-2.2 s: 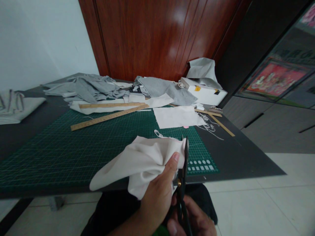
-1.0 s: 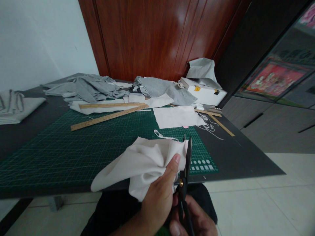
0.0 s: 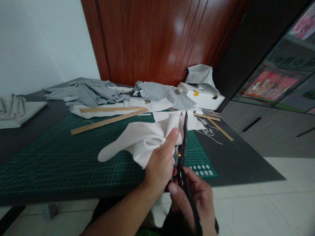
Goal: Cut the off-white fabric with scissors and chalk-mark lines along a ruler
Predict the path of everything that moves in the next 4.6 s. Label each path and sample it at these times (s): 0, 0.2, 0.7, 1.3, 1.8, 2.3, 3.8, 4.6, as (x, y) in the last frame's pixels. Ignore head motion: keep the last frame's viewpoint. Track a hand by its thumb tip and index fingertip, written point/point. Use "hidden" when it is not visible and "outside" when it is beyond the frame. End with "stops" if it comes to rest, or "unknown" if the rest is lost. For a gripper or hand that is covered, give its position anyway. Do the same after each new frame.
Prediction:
black tailor scissors: (181, 159) (179, 146) (169, 138) (167, 135) (170, 135) (171, 136) (172, 138) (173, 138)
off-white fabric piece: (145, 138) (143, 128) (135, 125) (135, 126) (138, 127) (140, 128) stops
left hand: (174, 138)/(176, 131) (173, 119)/(176, 118) (162, 114)/(166, 115) (160, 117)/(163, 114) (163, 116)/(168, 115) (166, 127)/(171, 116) stops
right hand: (167, 183)/(168, 179) (164, 167)/(167, 162) (159, 159)/(161, 154) (157, 155)/(157, 151) (162, 154)/(160, 150) (163, 155)/(161, 150) (160, 157)/(161, 152) (161, 156)/(164, 153)

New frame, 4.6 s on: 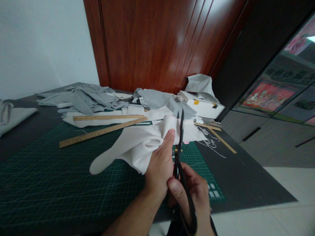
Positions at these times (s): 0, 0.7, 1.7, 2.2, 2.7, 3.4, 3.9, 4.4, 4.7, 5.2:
black tailor scissors: (178, 156) (178, 157) (181, 156) (203, 122) (166, 141) (179, 134) (209, 116) (198, 84) (197, 126) (184, 133)
off-white fabric piece: (139, 143) (139, 143) (139, 142) (149, 128) (141, 130) (132, 133) (155, 141) (150, 102) (155, 147) (156, 147)
thin white fabric trimmings: hidden hidden (173, 198) (173, 198) (171, 187) (206, 159) stops
left hand: (172, 142)/(175, 130) (170, 137)/(175, 130) (173, 136)/(173, 132) (189, 128)/(188, 134) unknown
right hand: (165, 181)/(167, 173) (162, 186)/(166, 173) (165, 178)/(168, 173) (187, 125)/(190, 132) (166, 161)/(169, 155) (166, 135)/(172, 140) (195, 117)/(193, 119) (188, 84)/(188, 86) (188, 122)/(189, 122) (180, 143)/(182, 141)

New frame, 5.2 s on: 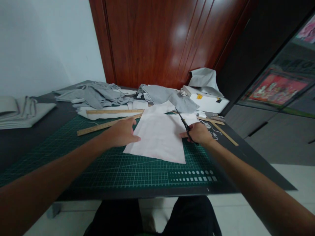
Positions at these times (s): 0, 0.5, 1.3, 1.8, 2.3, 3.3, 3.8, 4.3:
black tailor scissors: (186, 125) (188, 121) (183, 105) (190, 106) (190, 109) (195, 112) (195, 113) (193, 115)
off-white fabric piece: (158, 138) (163, 144) (157, 132) (157, 135) (160, 136) (163, 129) (171, 130) (160, 108)
left hand: (139, 139)/(137, 128) (149, 140)/(150, 134) (140, 114)/(136, 113) (172, 119)/(167, 114) (177, 119)/(176, 116) (182, 109)/(178, 109) (194, 124)/(189, 124) (174, 74)/(169, 78)
right hand: (181, 134)/(183, 133) (184, 130)/(186, 127) (180, 118)/(182, 114) (182, 110)/(187, 113) (184, 112)/(183, 112) (187, 113)/(187, 113) (187, 113)/(187, 113) (185, 118)/(186, 117)

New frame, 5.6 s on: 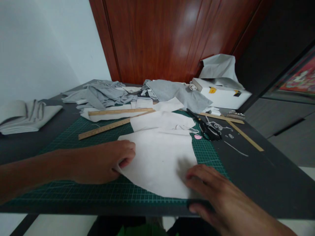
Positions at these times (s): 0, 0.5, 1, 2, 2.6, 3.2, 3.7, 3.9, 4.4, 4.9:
off-white fabric piece: (158, 161) (152, 170) (163, 188) (149, 163) (150, 159) (160, 146) (155, 131) (155, 125) (143, 128) (141, 126)
left hand: (112, 173)/(120, 171) (96, 196)/(110, 192) (118, 191)/(116, 188) (210, 205)/(207, 171) (197, 180)/(199, 178) (183, 134)/(180, 138) unknown
right hand: (195, 204)/(186, 193) (203, 214)/(192, 217) (213, 184)/(212, 189) (213, 144)/(212, 145) (215, 186)/(204, 168) (190, 150)/(189, 149) (188, 137)/(184, 143) (178, 130)/(177, 136) (179, 131)/(181, 141) (182, 132)/(184, 130)

